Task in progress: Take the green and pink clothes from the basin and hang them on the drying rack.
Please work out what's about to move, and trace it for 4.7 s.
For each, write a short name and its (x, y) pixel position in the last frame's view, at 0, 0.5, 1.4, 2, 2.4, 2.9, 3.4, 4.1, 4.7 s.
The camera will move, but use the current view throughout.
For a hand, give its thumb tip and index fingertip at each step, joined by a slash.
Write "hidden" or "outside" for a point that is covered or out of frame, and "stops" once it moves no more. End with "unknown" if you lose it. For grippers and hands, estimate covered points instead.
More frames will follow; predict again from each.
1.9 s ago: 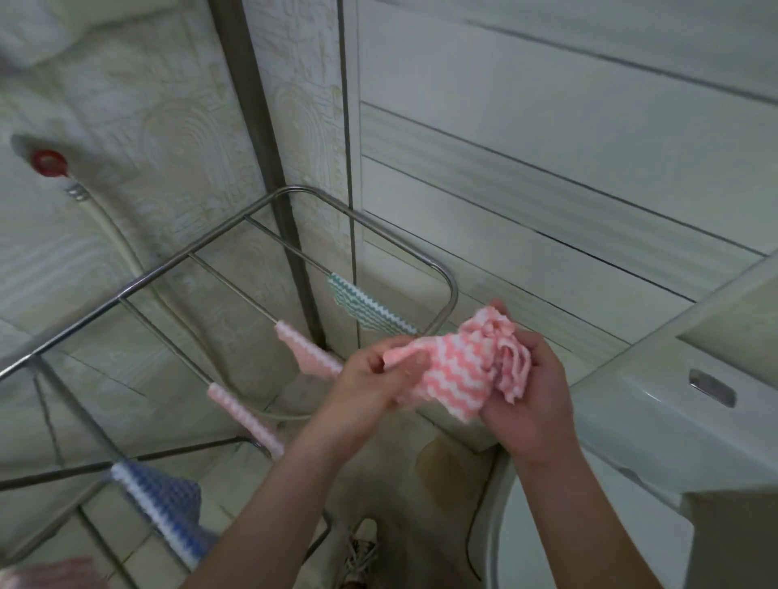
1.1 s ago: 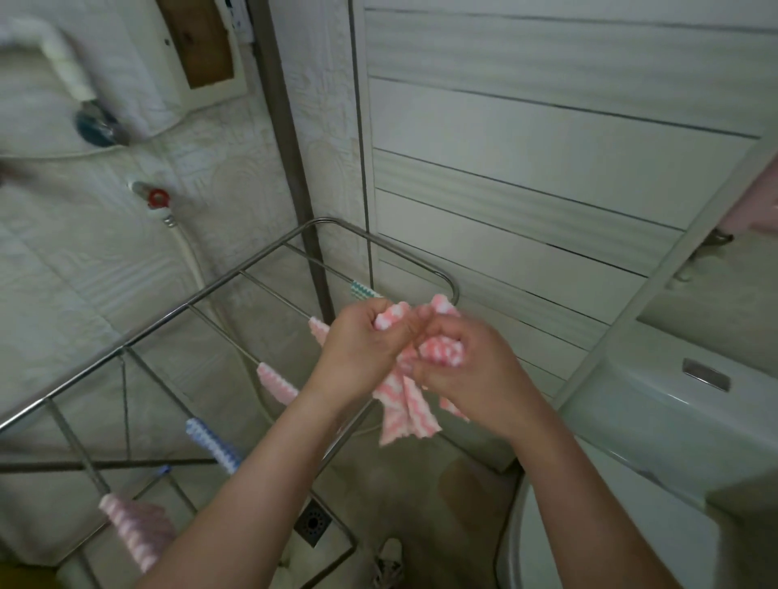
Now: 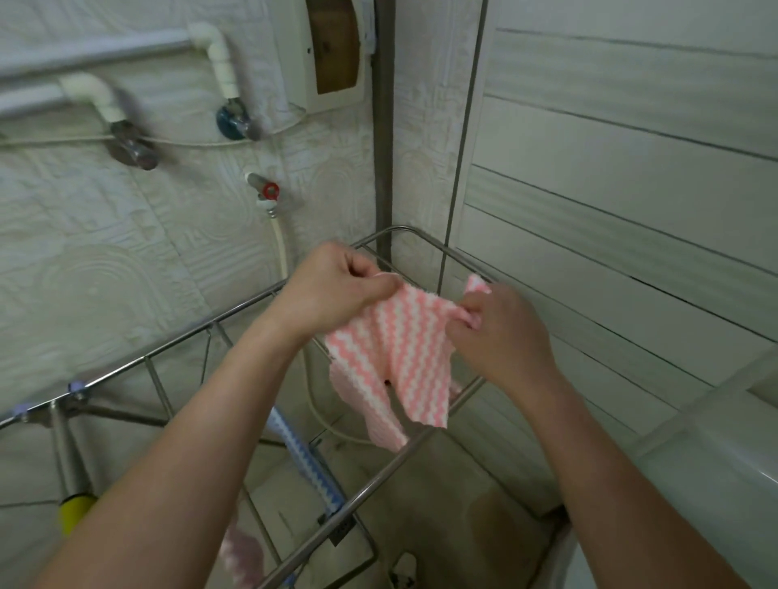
pink zigzag cloth: (395, 355) (374, 276) (344, 301) (340, 301) (355, 306) (353, 299) (349, 274) stops
pink zigzag cloth: (474, 298) (448, 274) (383, 268) (355, 266) (384, 304) (375, 275) (399, 256) (431, 276) (424, 332)
left hand: (401, 277)/(377, 300) (341, 243)/(342, 258) (322, 263)/(313, 288) (319, 265)/(308, 271) (349, 285)/(336, 269) (357, 296)/(334, 265) (391, 272)/(382, 252) (408, 286)/(401, 275) (423, 298)/(422, 291)
right hand: (453, 315)/(470, 333) (428, 243)/(423, 249) (360, 258)/(375, 273) (342, 281)/(347, 286) (356, 288)/(360, 294) (360, 297)/(365, 301) (406, 248)/(386, 246) (473, 261)/(429, 272) (442, 267)/(404, 291)

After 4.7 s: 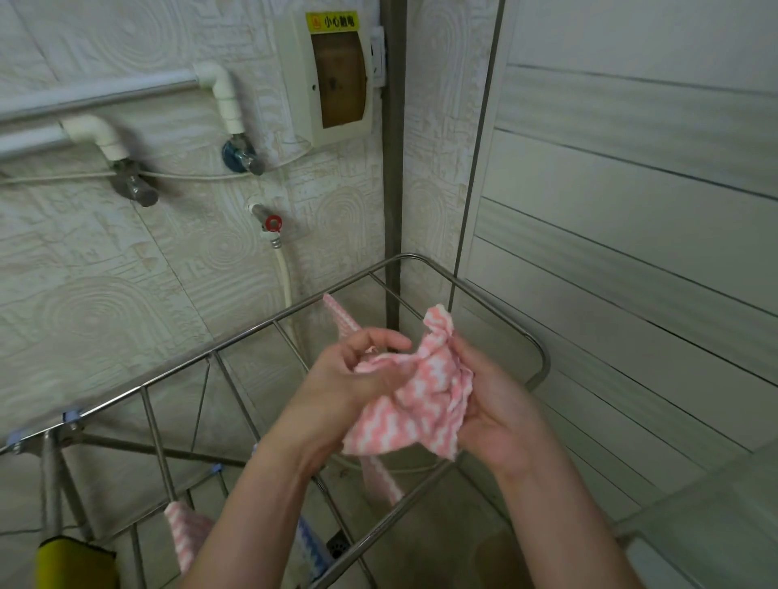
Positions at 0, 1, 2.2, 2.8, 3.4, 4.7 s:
pink zigzag cloth: (416, 395) (381, 354) (428, 264) (401, 309) (399, 299) (392, 308)
left hand: (414, 361)/(415, 351) (360, 300)/(376, 315) (378, 259)/(391, 249) (358, 294)/(366, 285) (383, 301)/(391, 289) (415, 368)/(414, 361)
right hand: (438, 321)/(399, 342) (413, 331)/(412, 321) (465, 228)/(455, 224) (416, 262)/(419, 272) (405, 317)/(406, 312) (458, 351)/(460, 347)

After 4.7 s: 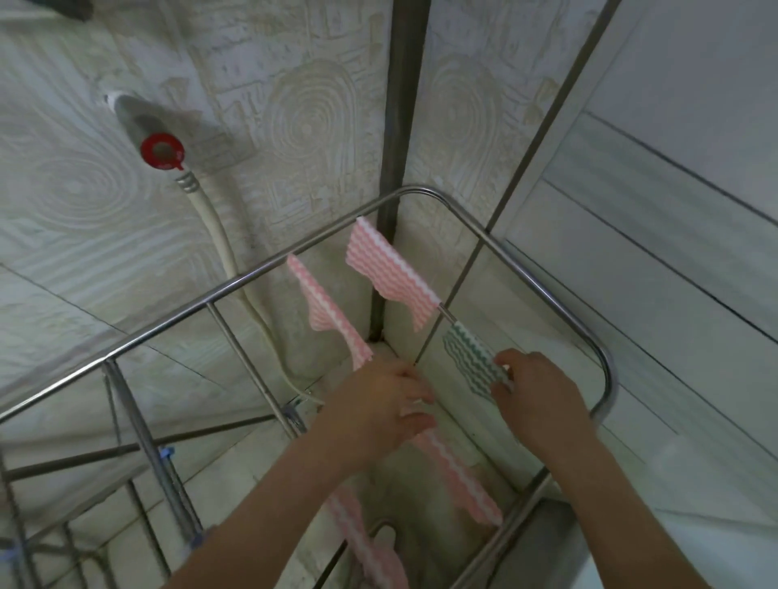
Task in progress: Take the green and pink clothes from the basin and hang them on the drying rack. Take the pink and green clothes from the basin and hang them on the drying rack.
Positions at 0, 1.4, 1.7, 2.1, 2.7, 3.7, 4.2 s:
left hand: (436, 416)/(433, 396) outside outside outside outside outside unknown
right hand: (496, 373)/(496, 361) outside outside outside outside unknown

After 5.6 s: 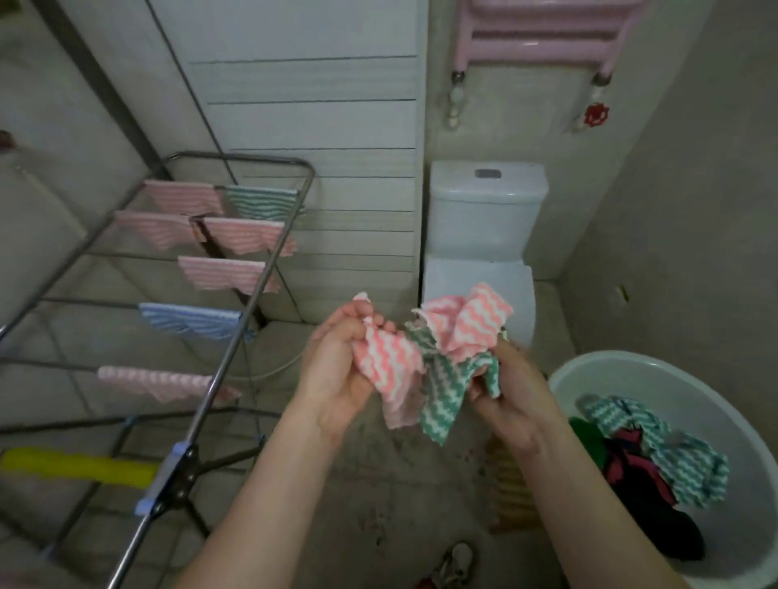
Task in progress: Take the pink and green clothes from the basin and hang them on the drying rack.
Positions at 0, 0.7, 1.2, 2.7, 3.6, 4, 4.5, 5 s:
pink zigzag cloth: (389, 368) (196, 438) (184, 415) outside (9, 439) outside outside outside
green zigzag cloth: (447, 389) (140, 512) (154, 468) outside outside outside outside outside
pink zigzag cloth: (467, 321) (252, 359) (235, 349) outside (13, 366) outside outside outside
green zigzag cloth: (486, 374) (277, 404) (257, 340) outside (41, 371) (32, 370) (20, 368) (5, 365)
left hand: (382, 337)/(380, 313) (222, 360)/(228, 349) (140, 420)/(126, 423) outside outside outside outside outside
right hand: (469, 327)/(449, 315) (227, 367)/(230, 359) (241, 376)/(221, 375) outside outside/(0, 378) outside outside outside

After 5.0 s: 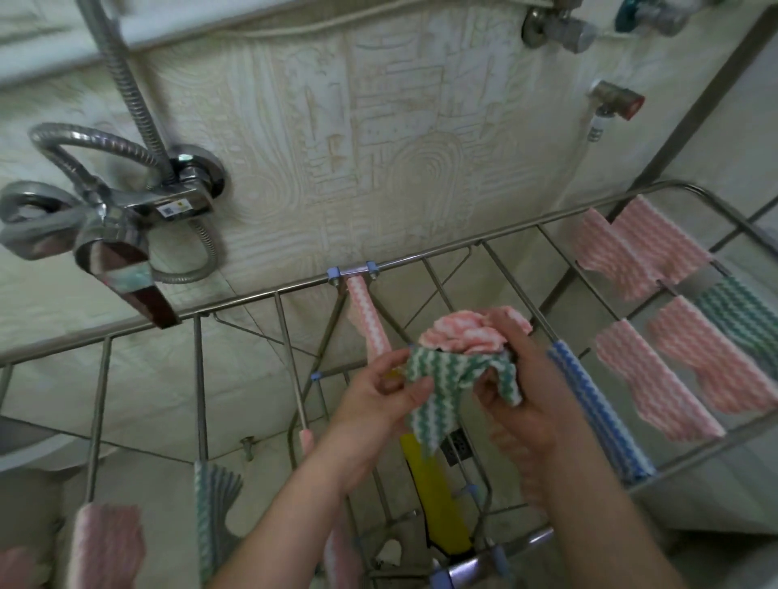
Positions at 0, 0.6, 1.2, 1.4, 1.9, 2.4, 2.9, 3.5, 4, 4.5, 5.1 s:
green zigzag cloth: (440, 389) (567, 568) outside outside outside outside (141, 575) (273, 414) (269, 433) (267, 355) (277, 320)
pink zigzag cloth: (468, 332) (465, 436) (302, 488) (271, 588) (186, 562) (123, 548) (192, 454) (164, 447) (202, 434) (229, 383) (276, 393)
green zigzag cloth: (501, 374) (462, 537) (294, 583) outside outside outside (149, 493) (127, 487) (158, 466) (204, 410) (259, 413)
left hand: (433, 385)/(428, 354) (495, 470)/(486, 433) (310, 518)/(329, 478) (293, 505)/(271, 550) (211, 479)/(223, 493) (146, 476)/(171, 482) (234, 398)/(233, 397) (210, 373)/(220, 371) (210, 376)/(216, 380) (217, 344)/(223, 354) (280, 351)/(280, 351)
right hand: (489, 317)/(468, 324) (503, 488)/(491, 385) (469, 472)/(438, 448) (350, 519)/(354, 486) (257, 537)/(272, 504) (342, 447)/(345, 438) (235, 440)/(223, 377) (323, 334)/(318, 358) (316, 352)/(316, 356) (316, 295)/(315, 308) (294, 354)/(292, 360)

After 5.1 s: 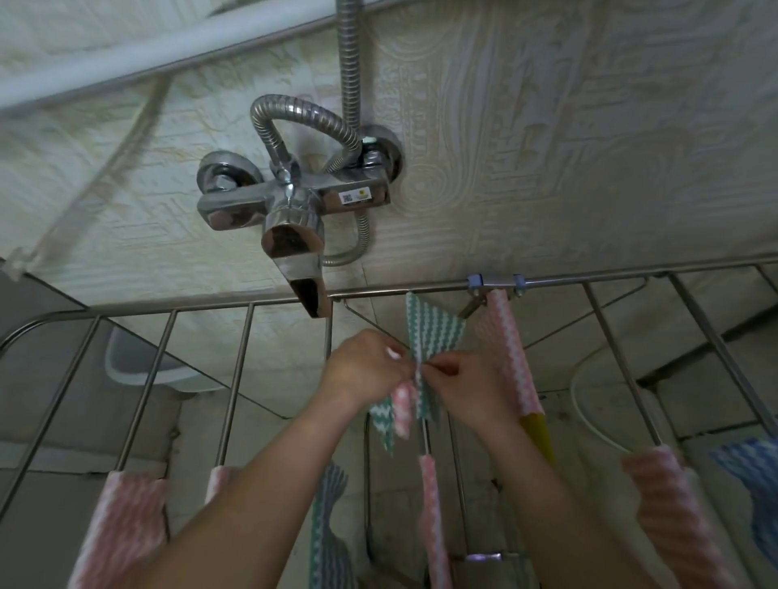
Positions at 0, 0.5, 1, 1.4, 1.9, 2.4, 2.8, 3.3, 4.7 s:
green zigzag cloth: (429, 334) (417, 331) (417, 335) (394, 364) stops
pink zigzag cloth: (402, 404) (413, 412) (415, 428) (383, 387) (297, 371) (258, 382) (291, 416) (347, 446) (337, 455)
green zigzag cloth: (383, 421) (397, 429) (400, 443) (363, 417) (345, 410) (351, 450) (371, 461) (382, 517) (419, 501)
left hand: (414, 360)/(411, 359) (420, 373)/(419, 378) (425, 396)/(414, 352) (382, 354)/(376, 354) (344, 382)/(355, 362) (302, 397)/(305, 361) (300, 394)/(327, 382) (338, 451)/(348, 388) (277, 494)/(291, 420)
right hand: (424, 364)/(419, 370) (425, 342)/(418, 332) (410, 371)/(416, 361) (433, 340)/(432, 353) (345, 428)/(347, 386) (417, 439)/(385, 436) (371, 472)/(379, 380) (357, 454)/(354, 419) (387, 422)/(399, 427)

